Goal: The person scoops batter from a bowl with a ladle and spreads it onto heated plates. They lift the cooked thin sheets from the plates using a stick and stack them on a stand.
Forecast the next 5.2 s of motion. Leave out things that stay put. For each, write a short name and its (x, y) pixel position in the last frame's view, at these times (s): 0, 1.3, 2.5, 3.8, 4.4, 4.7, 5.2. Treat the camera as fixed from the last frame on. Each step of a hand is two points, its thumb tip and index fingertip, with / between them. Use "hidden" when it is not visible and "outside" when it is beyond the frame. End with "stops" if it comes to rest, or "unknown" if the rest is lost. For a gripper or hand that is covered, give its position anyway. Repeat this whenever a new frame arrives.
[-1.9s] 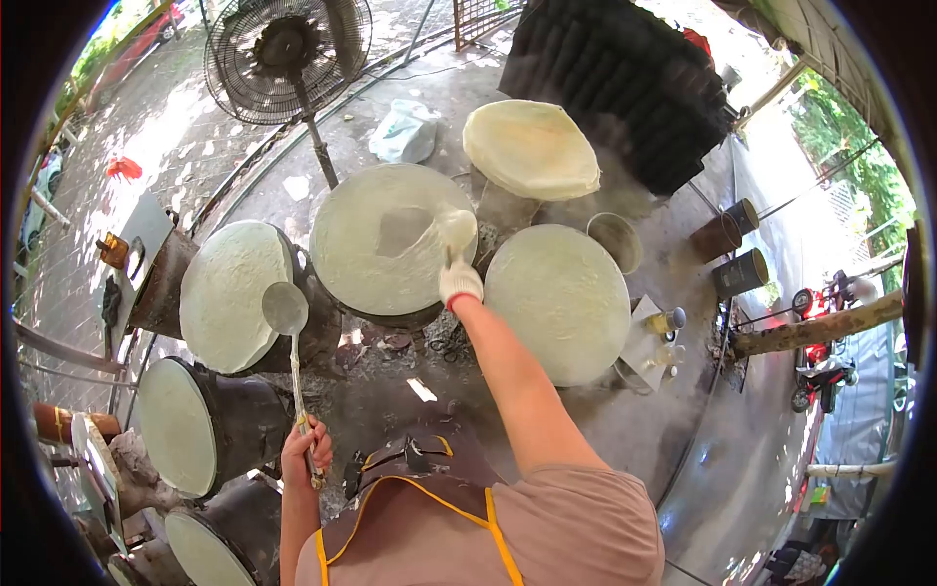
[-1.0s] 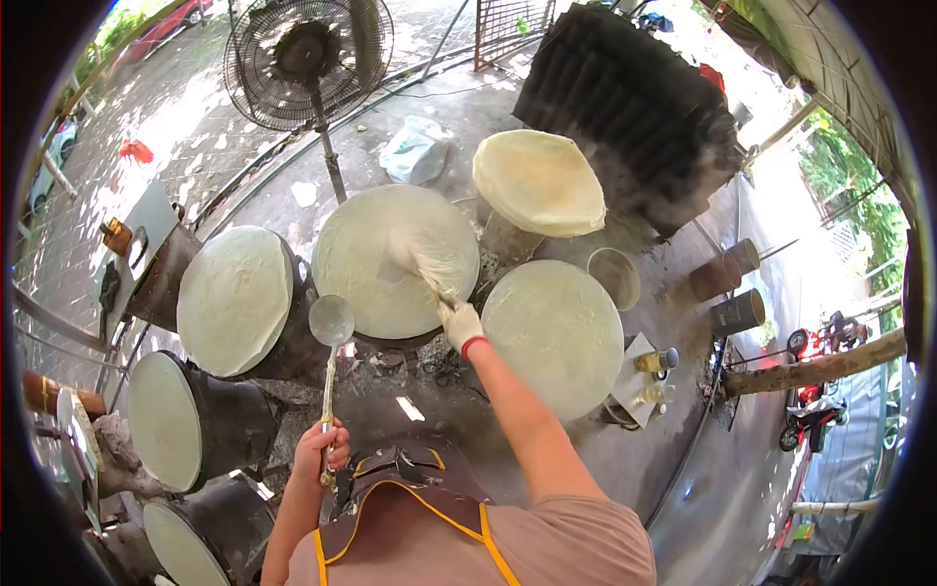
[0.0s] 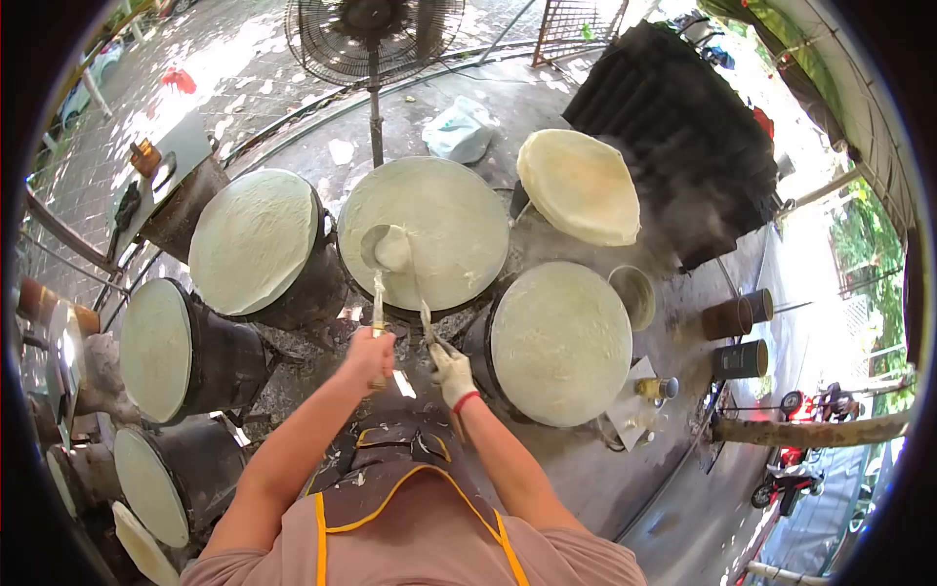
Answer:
long-handled metal ladle: (378, 297) (107, 438) (116, 381) (164, 326) (253, 280) (246, 296) (225, 568)
long flat spreading stick: (427, 325) (172, 292) (273, 220) (388, 130) (556, 164) (520, 169) (241, 429)
thin round cooked sheet: (155, 350) (155, 350) (231, 244) (322, 200) (603, 158) (580, 185) (580, 185)
thin round cooked sheet: (253, 240) (253, 240) hidden (316, 202) (596, 157) hidden hidden
left hand: (390, 338)/(388, 337) (122, 454)/(121, 453) (121, 405)/(123, 400) (164, 360)/(169, 356) (249, 318)/(258, 314) (247, 344)/(254, 336) (255, 577)/(258, 570)
right hand: (434, 345)/(430, 338) (169, 312)/(183, 302) (261, 238)/(271, 236) (367, 141)/(371, 142) (569, 164)/(570, 165) (531, 183)/(536, 181) (275, 421)/(254, 415)

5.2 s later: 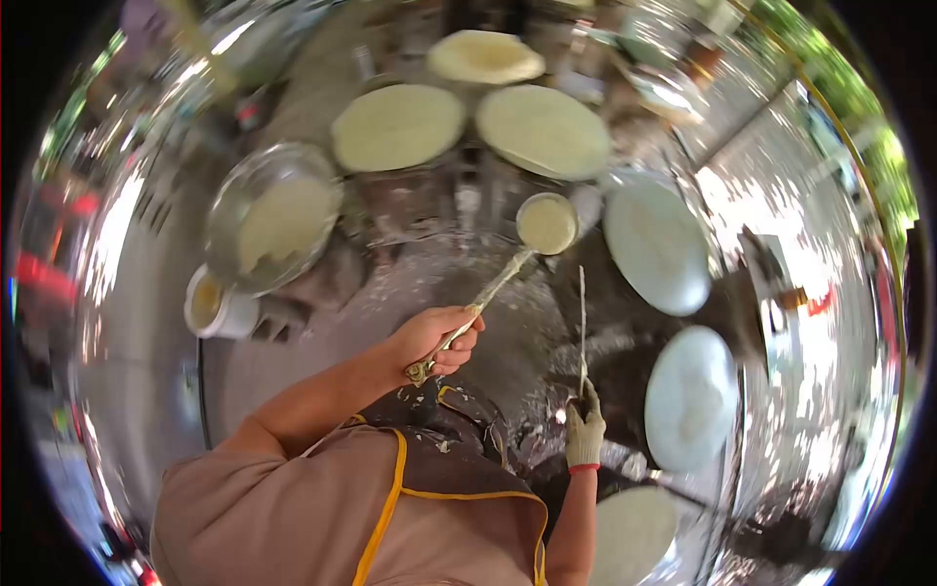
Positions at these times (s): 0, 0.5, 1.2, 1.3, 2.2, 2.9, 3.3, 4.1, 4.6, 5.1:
long-handled metal ladle: (501, 278) (257, 255) (248, 246) (260, 243) (183, 158) (388, 164) (642, 330) (713, 416) (737, 381) (734, 356)
long flat spreading stick: (583, 359) (310, 201) (296, 228) (290, 233) (236, 128) (468, 194) (616, 408) (670, 457) (696, 434) (690, 425)
left hand: (472, 316)/(478, 329) (260, 276)/(260, 280) (255, 267)/(252, 267) (267, 263)/(266, 263) (185, 177)/(185, 180) (370, 196)/(361, 198) (620, 332)/(616, 329) (693, 396)/(696, 395) (716, 356)/(720, 357) (712, 315)/(729, 331)
right hand: (572, 405)/(586, 383) (316, 200)/(325, 200) (300, 229)/(308, 230) (298, 236)/(304, 237) (245, 138)/(249, 138) (462, 234)/(471, 226) (591, 453)/(607, 438) (659, 449)/(656, 459) (690, 434)/(687, 435) (683, 424)/(684, 428)

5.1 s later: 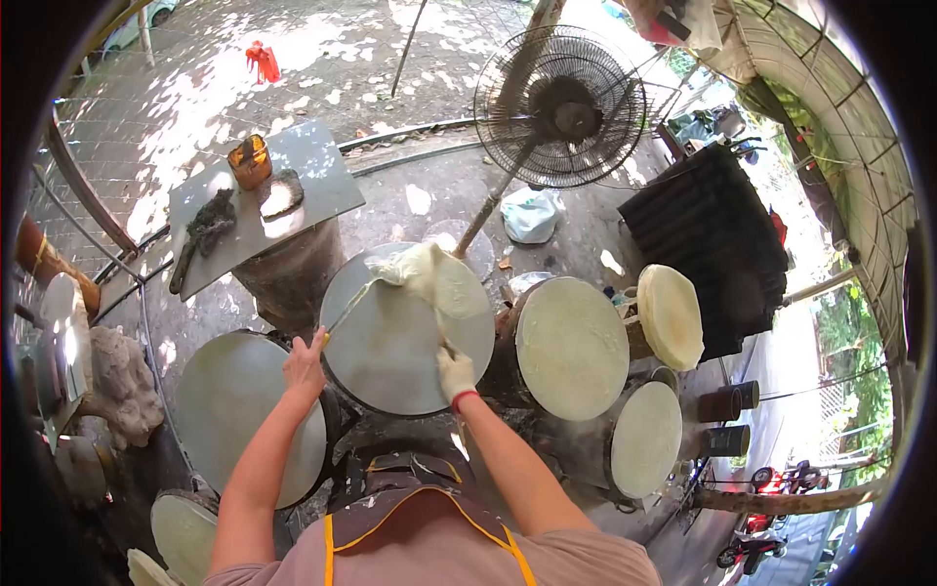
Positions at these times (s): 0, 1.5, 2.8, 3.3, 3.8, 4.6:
long-handled metal ladle: (351, 305) (309, 391) (389, 447) (294, 482) (285, 550) (451, 510)
long flat spreading stick: (442, 334) (413, 326) (462, 383) (394, 435) (402, 439) (497, 389)
left hand: (310, 360)/(322, 327) (354, 448)/(339, 440) (406, 516)/(391, 501) (333, 548)/(322, 530) outside/(323, 580) (486, 554)/(475, 545)
right hand: (445, 350)/(447, 339) (437, 333)/(430, 336) (487, 388)/(481, 387) (391, 451)/(393, 440) (401, 455)/(400, 452) (506, 404)/(503, 400)

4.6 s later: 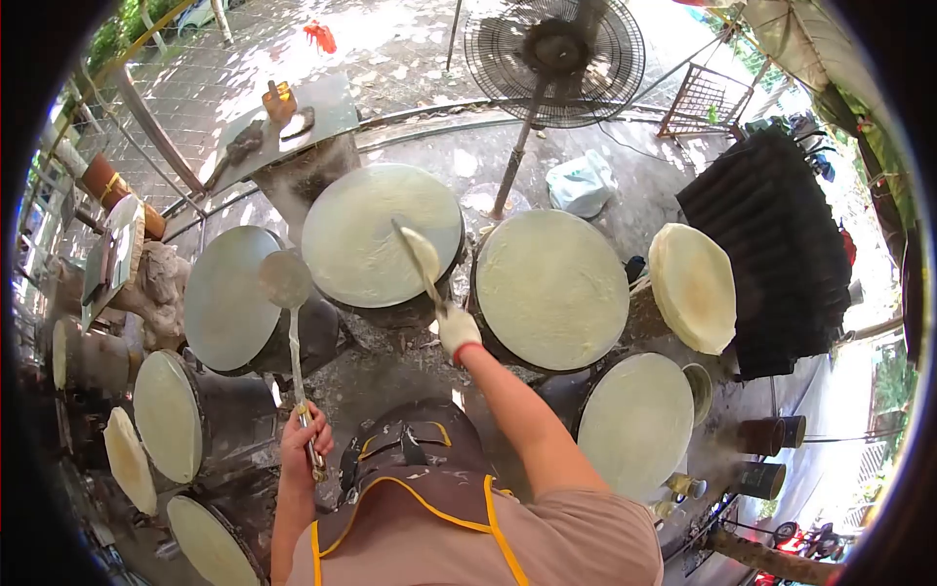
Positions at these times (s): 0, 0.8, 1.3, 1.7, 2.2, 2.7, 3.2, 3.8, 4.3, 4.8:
long-handled metal ladle: (294, 349) (290, 335) (327, 338) (327, 328) (339, 281) (283, 309) (222, 279) (193, 281) (172, 302) (168, 333)
long flat spreading stick: (435, 293) (451, 282) (419, 249) (434, 242) (392, 299) (407, 293) (279, 288) (236, 293) (240, 286) (210, 300)
left hand: (313, 423)/(312, 411) (295, 393)/(295, 384) (324, 382)/(328, 379) (333, 366)/(331, 369) (356, 317)/(351, 319) (292, 345)/(291, 348) (228, 318)/(225, 311) (192, 325)/(186, 304) (169, 346)/(165, 322) (166, 384)/(161, 361)
right hand: (439, 310)/(444, 311) (433, 304)/(436, 295) (427, 263)/(429, 257) (433, 251)/(434, 251) (404, 321)/(401, 317) (411, 309)/(409, 299) (283, 307)/(288, 295) (236, 304)/(244, 299) (232, 298)/(241, 292) (209, 305)/(217, 304)

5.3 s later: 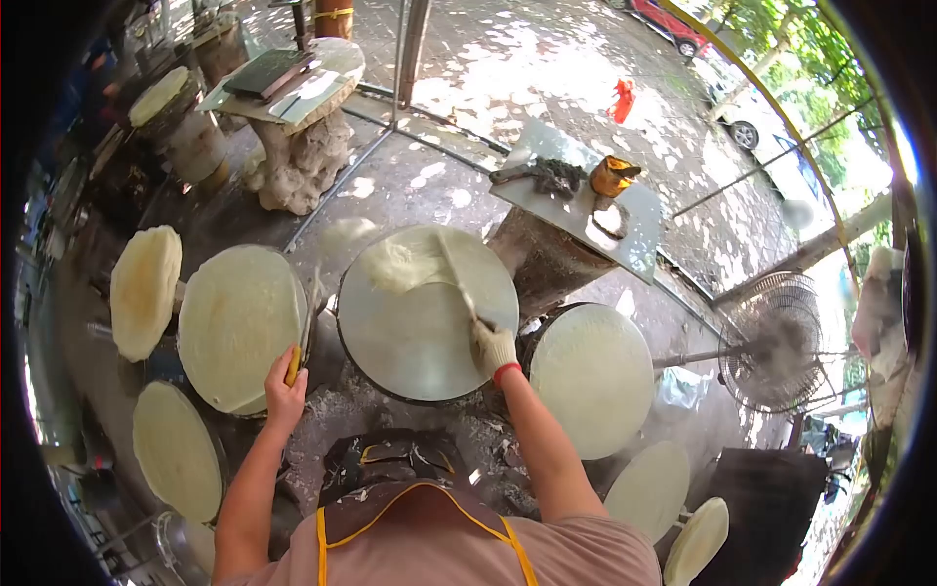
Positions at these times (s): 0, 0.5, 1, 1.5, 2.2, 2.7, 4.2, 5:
long-handled metal ladle: (312, 303) (261, 366) (268, 425) (285, 455) (206, 463) (201, 464) (361, 482) (352, 465)
long flat spreading stick: (471, 308) (437, 321) (445, 352) (496, 327) (351, 399) (384, 415) (513, 348) (498, 374)
left hand: (301, 370)/(293, 343) (298, 421)/(294, 406) (307, 466)/(300, 451) (322, 498)/(317, 482) (224, 505)/(225, 490) (215, 509)/(219, 496) (364, 539)/(371, 521) (353, 513)/(359, 499)
right hand: (474, 317)/(469, 317) (456, 330)/(452, 332) (473, 351)/(471, 358) (496, 340)/(488, 339) (343, 407)/(344, 400) (366, 421)/(372, 417) (513, 359)/(515, 350) (497, 386)/(495, 380)

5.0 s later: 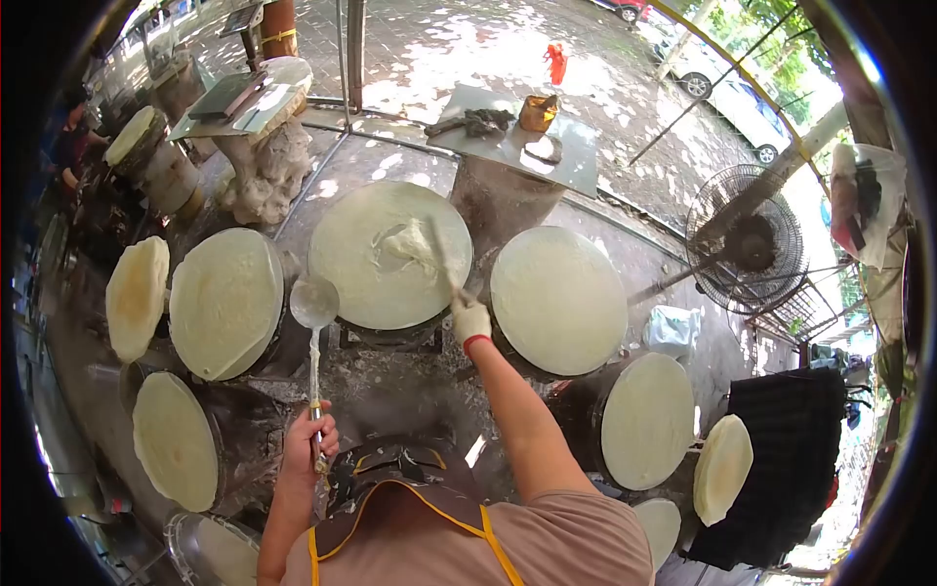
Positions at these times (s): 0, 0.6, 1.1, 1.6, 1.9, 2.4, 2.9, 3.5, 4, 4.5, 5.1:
long-handled metal ladle: (315, 366) (342, 362) (350, 316) (266, 412) (184, 490) (166, 557) (155, 532) (144, 472) (156, 543) (177, 568) (171, 556)
long flat spreading stick: (452, 286) (438, 268) (429, 323) (375, 351) (242, 379) (157, 386) (153, 350) (256, 239) (265, 232) (85, 252) (97, 342)
thin round cooked sheet: (174, 441) (174, 441) (174, 441) (174, 441) (174, 441) (172, 447) (143, 411) (217, 306) (228, 304) (96, 347) (86, 312)
thin round cooked sheet: (225, 303) (225, 303) (225, 303) (225, 303) (225, 303) (225, 303) (225, 303) (231, 302) (235, 302) (113, 328) (96, 307)
left hand: (319, 419)/(325, 405) (350, 402)/(353, 396) (355, 352)/(361, 348) (279, 452)/(287, 444) (204, 514)/(206, 506) (180, 569)/(180, 563) (170, 549)/(169, 540) (156, 495)/(158, 484) (165, 550)/(168, 545) (187, 575)/(187, 569) (181, 563)/(180, 557)
right hand: (452, 294)/(453, 295) (446, 276)/(441, 275) (440, 336)/(433, 330) (382, 370)/(381, 357) (253, 405)/(260, 407) (164, 401)/(170, 389) (148, 366)/(152, 364) (254, 258)/(267, 251) (263, 254)/(266, 251) (89, 277)/(95, 263) (102, 323)/(104, 317)

